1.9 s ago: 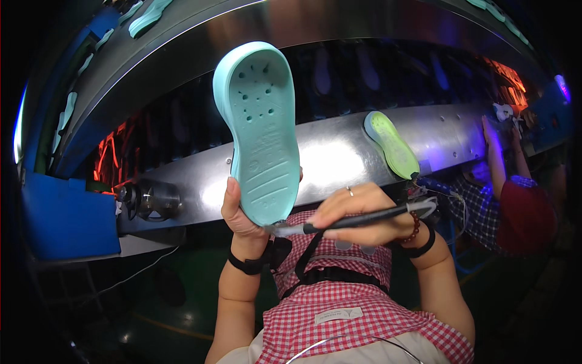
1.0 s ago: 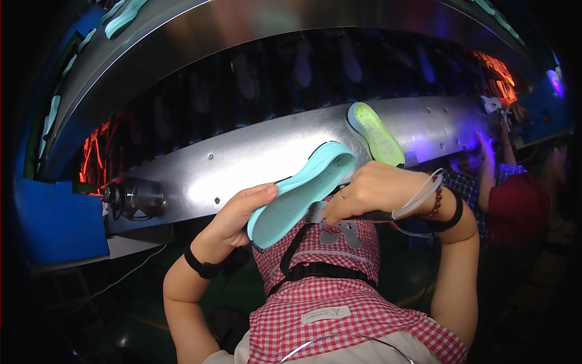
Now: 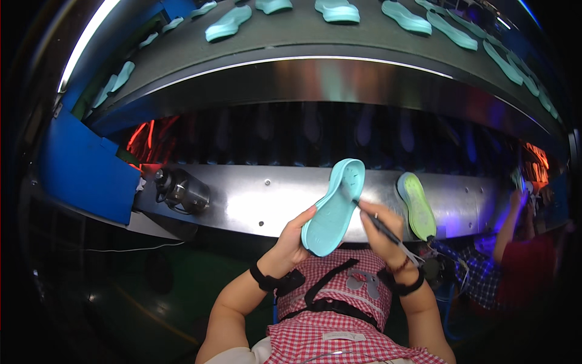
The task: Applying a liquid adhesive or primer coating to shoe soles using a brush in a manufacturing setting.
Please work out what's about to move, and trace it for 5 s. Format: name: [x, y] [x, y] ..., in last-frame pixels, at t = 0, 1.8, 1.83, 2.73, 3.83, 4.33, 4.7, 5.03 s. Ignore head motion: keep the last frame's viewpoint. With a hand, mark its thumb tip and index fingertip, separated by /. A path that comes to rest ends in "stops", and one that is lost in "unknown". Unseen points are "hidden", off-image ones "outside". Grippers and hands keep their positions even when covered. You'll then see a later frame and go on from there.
black-handled glue brush: [382, 227] [397, 213] [395, 212] [368, 252] [378, 233] [366, 235] [370, 255] [386, 259]
turquoise shoe sole: [334, 207] [170, 58] stops
turquoise shoe sole: [228, 24] [232, 193] [246, 198] [315, 213] [296, 198] [316, 176] [349, 198] [353, 237]
left hand: [314, 207]/[332, 204] [192, 192]/[234, 170] [211, 197]/[251, 180] [278, 199]/[319, 195] [240, 199]/[290, 168] [281, 205]/[322, 182] [309, 207]/[334, 200] [337, 230]/[348, 228]
right hand: [365, 213]/[362, 202] [397, 216]/[395, 206] [394, 216]/[392, 205] [358, 255]/[351, 245] [363, 250]/[360, 237] [361, 241]/[356, 229] [359, 265]/[351, 253] [375, 271]/[364, 264]

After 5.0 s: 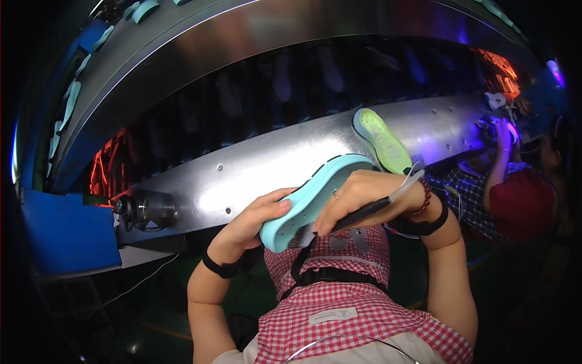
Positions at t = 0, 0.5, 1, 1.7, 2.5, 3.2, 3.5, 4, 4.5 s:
black-handled glue brush: [353, 217] [349, 195] [331, 184] [343, 211] [329, 208] [334, 234] [354, 217] [359, 213] [333, 177]
turquoise shoe sole: [309, 200] [290, 193] [277, 197] [242, 192] [239, 153] [248, 138] [302, 179] [294, 194] [297, 178]
left hand: [286, 199]/[304, 190] [239, 200]/[273, 197] [227, 184]/[278, 163] [190, 199]/[228, 159] [212, 194]/[240, 156] [207, 169]/[248, 141] [265, 178]/[290, 175] [265, 189]/[284, 189] [265, 186]/[289, 179]
right hand: [343, 234]/[328, 229] [349, 214]/[337, 204] [314, 197]/[309, 188] [319, 236]/[309, 223] [318, 219]/[308, 208] [323, 245]/[312, 233] [335, 231]/[321, 227] [350, 218]/[333, 218] [330, 187]/[320, 177]

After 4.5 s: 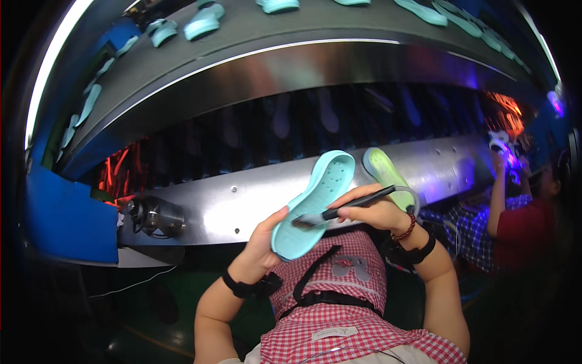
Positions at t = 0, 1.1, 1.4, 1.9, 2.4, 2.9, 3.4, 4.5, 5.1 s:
black-handled glue brush: [347, 206] [380, 188] [375, 185] [377, 183] [375, 185] [408, 202] [408, 195] [343, 210] [350, 209]
turquoise shoe sole: [314, 205] [99, 87] stops
turquoise shoe sole: [163, 33] [163, 33] [163, 33] [166, 33] [170, 34] outside [272, 19] [315, 210] [323, 216]
turquoise shoe sole: [204, 22] [204, 22] [204, 22] [204, 22] [204, 17] [301, 0] outside stops
turquoise shoe sole: [278, 5] [278, 5] [278, 5] [278, 5] [278, 5] outside [371, 2] stops
left hand: [285, 208]/[306, 204] [104, 65]/[102, 71] [131, 55]/[124, 45] [173, 46]/[169, 27] [178, 55]/[198, 30] [266, 19]/[291, 8] [261, 28]/[249, 30] [272, 197]/[312, 189] [284, 198]/[326, 194]
right hand: [344, 214]/[335, 205] [385, 187]/[379, 181] [380, 183]/[373, 179] [381, 182]/[375, 177] [378, 186]/[373, 181] [411, 201]/[406, 195] [406, 196]/[404, 187] [341, 213]/[335, 203] [349, 213]/[343, 204]

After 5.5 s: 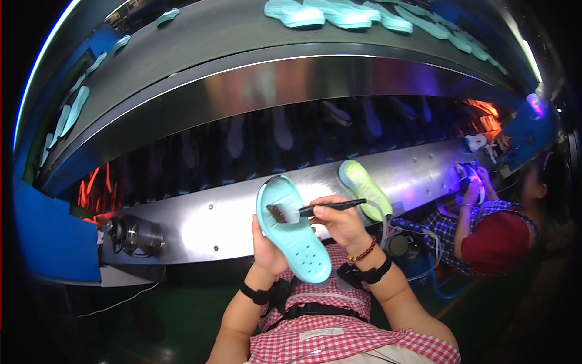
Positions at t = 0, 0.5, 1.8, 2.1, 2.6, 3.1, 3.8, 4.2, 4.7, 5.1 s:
black-handled glue brush: [318, 208] [300, 239] [322, 250] [313, 237] [337, 266] [336, 251] [312, 236] [325, 263] [319, 269] [307, 248]
turquoise shoe sole: [292, 229] [266, 219] [231, 220] [245, 196] [292, 218] [286, 250] [266, 243] [251, 240] [229, 235] [237, 211]
left hand: [253, 216]/[296, 207] [232, 217]/[261, 201] [181, 233]/[223, 191] [210, 230]/[246, 199] [255, 222]/[282, 218] [255, 242]/[278, 237] [223, 227]/[267, 213] [203, 235]/[246, 205] [174, 244]/[214, 197] [205, 246]/[237, 207]
right hand: [317, 210]/[310, 203] [292, 244]/[287, 234] [314, 259]/[305, 248] [313, 247]/[305, 238] [328, 280]/[317, 274] [336, 265]/[325, 258] [301, 247]/[296, 238] [312, 276]/[303, 267] [309, 279]/[300, 271] [309, 253]/[300, 243]

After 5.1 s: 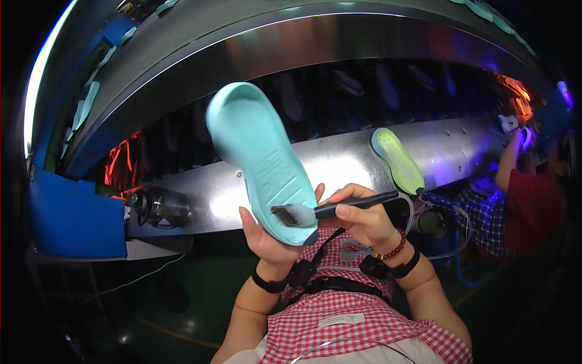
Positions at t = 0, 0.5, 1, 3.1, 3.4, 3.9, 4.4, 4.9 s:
black-handled glue brush: [338, 207] [344, 210] [348, 220] [400, 180] [398, 175] [393, 177] [395, 176] [401, 174]
turquoise shoe sole: [264, 164] [254, 153] [274, 145] [180, 136] [90, 97] stops
turquoise shoe sole: hidden hidden hidden outside outside outside [211, 32] [296, 199]
left hand: [228, 204]/[264, 162] [226, 190]/[260, 155] [228, 189]/[266, 155] [153, 180]/[188, 145] [76, 129]/[90, 103] [264, 8]/outside [177, 70]/[175, 66] [282, 189]/[308, 184]
right hand: [341, 213]/[332, 201] [331, 223]/[325, 208] [335, 231]/[329, 220] [406, 187]/[400, 175] [402, 177]/[398, 166] [391, 181]/[391, 171] [395, 179]/[395, 170] [400, 177]/[400, 167]

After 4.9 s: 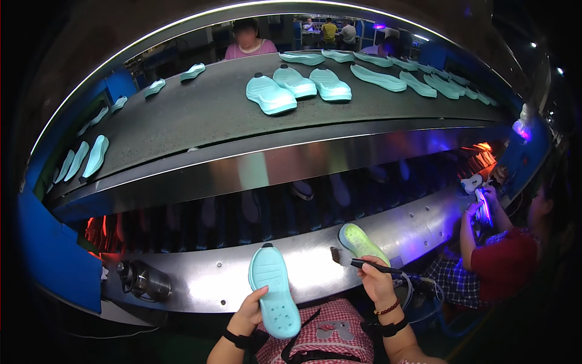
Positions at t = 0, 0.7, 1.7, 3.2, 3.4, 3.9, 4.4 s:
black-handled glue brush: [366, 264] [314, 270] [307, 287] [317, 281] [323, 285] [328, 308] [314, 289]
turquoise shoe sole: [274, 291] [290, 287] [283, 288] [268, 274] [255, 274] [238, 274] [246, 259]
left hand: [262, 283]/[284, 278] [251, 272]/[290, 265] [245, 275]/[280, 264] [226, 272]/[267, 254] [213, 273]/[254, 249] [194, 279]/[229, 247] [213, 283]/[248, 255]
right hand: [365, 266]/[364, 258] [313, 274]/[307, 266] [295, 295]/[288, 286] [311, 294]/[304, 286] [317, 301]/[308, 292] [321, 314]/[313, 306] [316, 296]/[308, 287]

